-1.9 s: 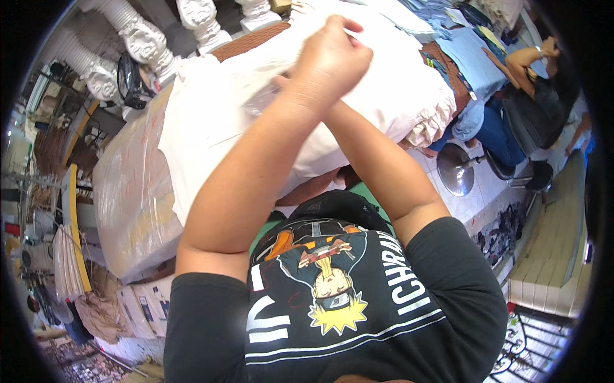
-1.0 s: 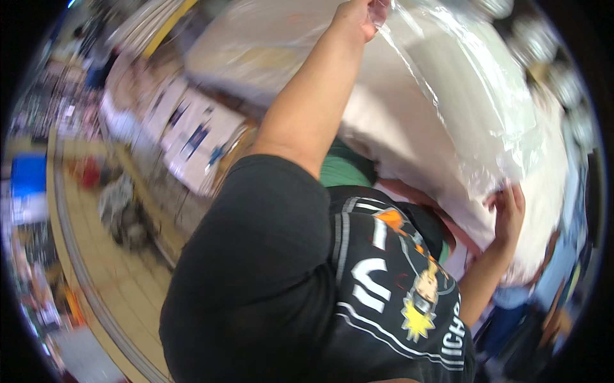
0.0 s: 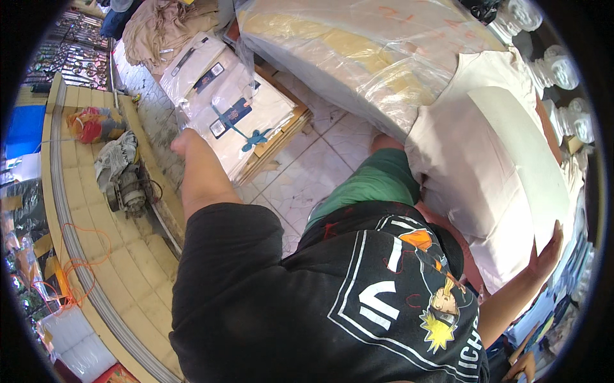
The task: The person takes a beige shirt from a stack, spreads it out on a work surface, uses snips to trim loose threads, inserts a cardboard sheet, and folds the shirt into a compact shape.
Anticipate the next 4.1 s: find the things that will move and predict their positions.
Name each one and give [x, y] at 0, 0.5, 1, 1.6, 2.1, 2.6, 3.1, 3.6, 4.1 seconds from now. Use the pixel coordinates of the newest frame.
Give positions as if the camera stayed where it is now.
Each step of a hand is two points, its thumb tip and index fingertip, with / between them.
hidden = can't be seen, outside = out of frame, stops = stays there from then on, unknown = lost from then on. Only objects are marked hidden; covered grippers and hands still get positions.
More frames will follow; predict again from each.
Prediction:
grey cardboard sheet: [526, 158] [589, 206] [545, 152] [483, 157] [471, 145] [465, 139] [465, 137] stops
clear plastic bag: [211, 86] [225, 103] stops
beige shirt: [475, 177] [475, 177] [475, 177] [474, 174] [475, 168] [485, 163] [491, 160] [498, 159] [505, 160]
left hand: [187, 135]/[177, 142] [282, 8]/outside [510, 105]/[505, 94] [457, 56]/[447, 47] [451, 49]/[443, 45] [426, 78]/[417, 68] [408, 108]/[400, 100] stops
right hand: [560, 234]/[556, 219] [576, 248]/[578, 238] [545, 222]/[547, 214] [518, 204]/[516, 203] [513, 191]/[511, 191] [513, 178]/[508, 186] stops

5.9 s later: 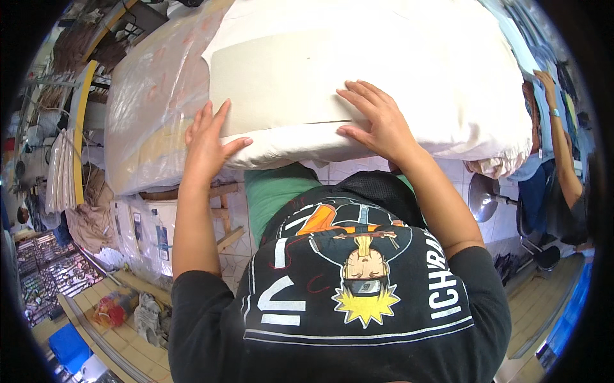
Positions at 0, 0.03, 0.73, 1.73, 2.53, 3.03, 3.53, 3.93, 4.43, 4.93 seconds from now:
grey cardboard sheet: [280, 81] [285, 81] [226, 56] stops
beige shirt: [374, 72] [374, 72] [374, 72] [390, 111] [358, 55] [350, 60] [369, 59] [391, 64] [396, 65] [392, 61]
left hand: [250, 144]/[226, 101] [249, 141]/[225, 100] [229, 136]/[210, 113] [265, 182]/[268, 170] [155, 32]/[194, 20] [219, 123]/[200, 117] [201, 140]/[196, 132] [301, 55]/[305, 38] [326, 54]/[324, 48] [323, 49]/[324, 45]
right hand: [344, 128]/[343, 91] [346, 128]/[345, 92] [380, 117]/[385, 87] [480, 165]/[476, 158] [514, 69]/[508, 65] [499, 88]/[502, 90] [504, 105]/[505, 106] [489, 68]/[484, 57] [484, 68]/[485, 62] [485, 60]/[482, 54]

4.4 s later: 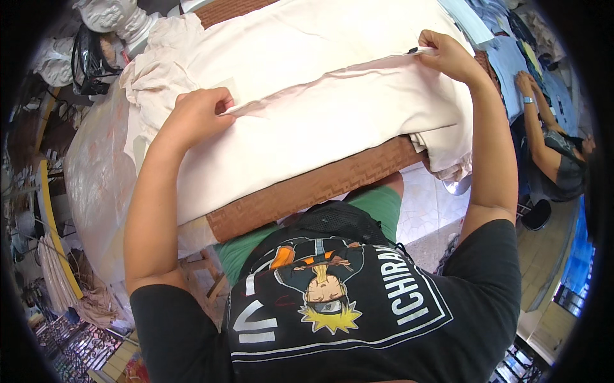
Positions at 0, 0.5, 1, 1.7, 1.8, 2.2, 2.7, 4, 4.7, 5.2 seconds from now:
beige shirt: [307, 101] [303, 96] [225, 125] [213, 126] [220, 120] [201, 118] [188, 153] [212, 151] [242, 120] [243, 121]
left hand: [229, 119]/[226, 109] [225, 112]/[225, 105] [237, 187]/[232, 173] [211, 163]/[188, 139] [213, 164]/[190, 139] [158, 146]/[136, 130] [102, 80]/[100, 72] [202, 144]/[175, 119] [168, 138]/[169, 136] [178, 124]/[174, 124]
right hand: [420, 59]/[420, 50] [419, 46]/[414, 39] [345, 24]/[344, 11] [149, 65]/[144, 61] [151, 60]/[147, 57] [110, 53]/[110, 47] [124, 117]/[120, 106] [227, 56]/[214, 47] [281, 78]/[286, 52] [298, 90]/[303, 62]

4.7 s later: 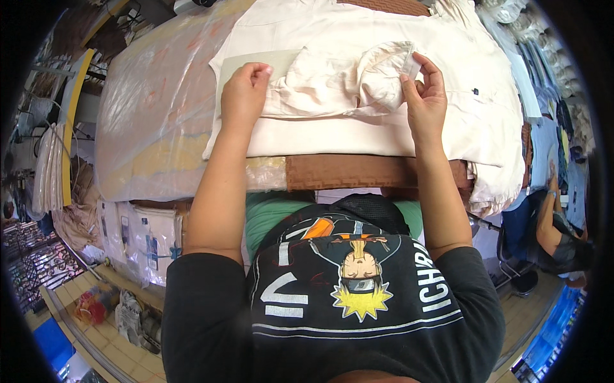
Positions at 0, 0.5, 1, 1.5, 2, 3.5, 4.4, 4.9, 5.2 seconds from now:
beige shirt: [355, 91] [353, 93] [367, 90] [365, 92] [359, 96] [339, 95] [338, 101] stops
left hand: [268, 73]/[267, 72] [287, 66]/[277, 64] [308, 71]/[291, 48] outside outside [178, 168]/[171, 144] [285, 77]/[268, 54] [273, 68]/[236, 58] [195, 140]/[180, 122]
right hand: [403, 76]/[413, 59] [409, 91]/[419, 73] [427, 97]/[435, 76] [471, 47]/[467, 37] [470, 42]/[468, 38] [503, 136]/[502, 129] [446, 95]/[465, 75] [460, 100]/[478, 82] [455, 88]/[474, 69]

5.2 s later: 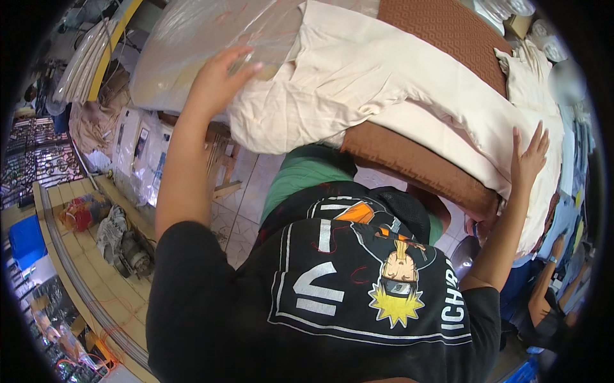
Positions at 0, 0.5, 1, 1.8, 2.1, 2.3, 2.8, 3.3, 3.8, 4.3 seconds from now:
beige shirt: [393, 86] [398, 78] [404, 72] [408, 83] [404, 80] [403, 70] [401, 70] [390, 78] [393, 99] [397, 99]
left hand: [262, 67]/[250, 46] [291, 183]/[288, 166] [323, 21]/[345, 39] [433, 51]/[440, 34] [376, 30]/[380, 9] outside outside [321, 70]/[327, 50] [350, 43]/[343, 33] [383, 79]/[388, 72]
right hand: [515, 129]/[537, 122] [309, 184]/[281, 137] [457, 15]/[449, 3] [474, 50]/[453, 35] [473, 84]/[486, 81] [489, 44]/[487, 42] [448, 3]/outside outside [477, 77]/[470, 81] [479, 96]/[476, 94]

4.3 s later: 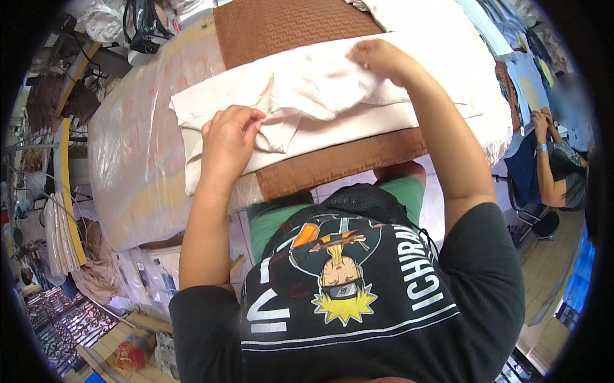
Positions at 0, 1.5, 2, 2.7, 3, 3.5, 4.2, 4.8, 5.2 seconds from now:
beige shirt: [307, 105] [335, 100] [330, 86] [389, 96] [397, 95] [403, 92] [395, 96] stops
yellow-handled thread snips: hidden hidden [509, 77] [509, 77] [509, 77] [496, 74] [499, 71] [482, 60] [474, 66]
left hand: [255, 123]/[255, 114] [422, 53]/[410, 38] [432, 57]/[428, 50] [441, 49]/[448, 46] [452, 55]/[452, 52] [452, 55]/[448, 53] stops
right hand: [348, 57]/[347, 56] [451, 72]/[451, 67] [451, 72]/[452, 63] [456, 63]/[455, 63] [462, 61]/[462, 59] [492, 78]/[496, 76] [501, 74]/[498, 68] [471, 72]/[464, 66] [462, 69]/[465, 76]

